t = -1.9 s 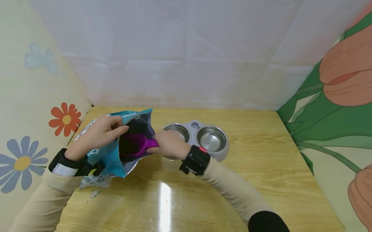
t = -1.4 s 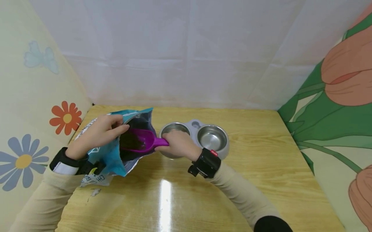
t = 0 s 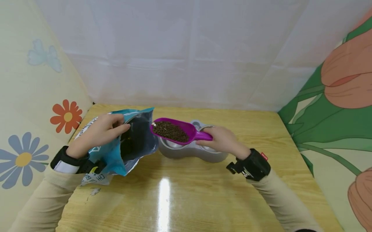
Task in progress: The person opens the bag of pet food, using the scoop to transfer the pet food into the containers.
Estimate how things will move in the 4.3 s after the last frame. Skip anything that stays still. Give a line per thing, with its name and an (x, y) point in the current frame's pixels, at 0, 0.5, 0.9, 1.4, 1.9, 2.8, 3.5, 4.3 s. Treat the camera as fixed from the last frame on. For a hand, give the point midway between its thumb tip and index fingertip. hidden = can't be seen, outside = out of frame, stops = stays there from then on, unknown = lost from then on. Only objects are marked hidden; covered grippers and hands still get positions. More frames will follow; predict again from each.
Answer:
purple plastic scoop: (189, 133) (204, 136) (198, 135) (191, 131) (185, 128) (192, 123) (202, 121) (176, 130)
right hand: (209, 144) (222, 145) (214, 140) (206, 133) (196, 121) (206, 119) (220, 126) (199, 134)

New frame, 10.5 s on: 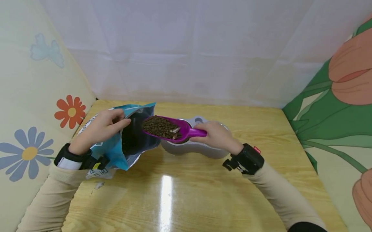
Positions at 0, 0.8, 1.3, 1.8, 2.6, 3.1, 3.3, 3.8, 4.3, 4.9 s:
purple plastic scoop: (184, 131) (229, 134) (243, 139) (240, 137) (238, 131) (238, 129) (237, 129) (240, 125) (244, 123) (246, 134)
right hand: (201, 139) (244, 144) (261, 149) (256, 143) (254, 133) (254, 130) (255, 128) (258, 122) (263, 124) (260, 145)

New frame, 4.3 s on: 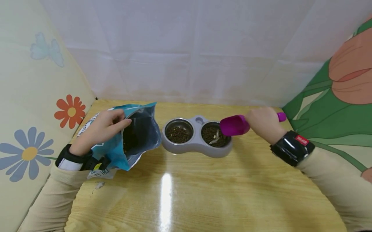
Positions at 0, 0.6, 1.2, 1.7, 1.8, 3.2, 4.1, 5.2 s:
purple plastic scoop: (245, 123) (247, 134) (253, 148) (255, 152) stops
left hand: (131, 125) (132, 126) (133, 128) (134, 128) (134, 128) (133, 127) (134, 126) (127, 114)
right hand: (264, 124) (261, 144) (261, 157) (264, 165) (263, 166) (208, 144) (168, 145) (184, 135)

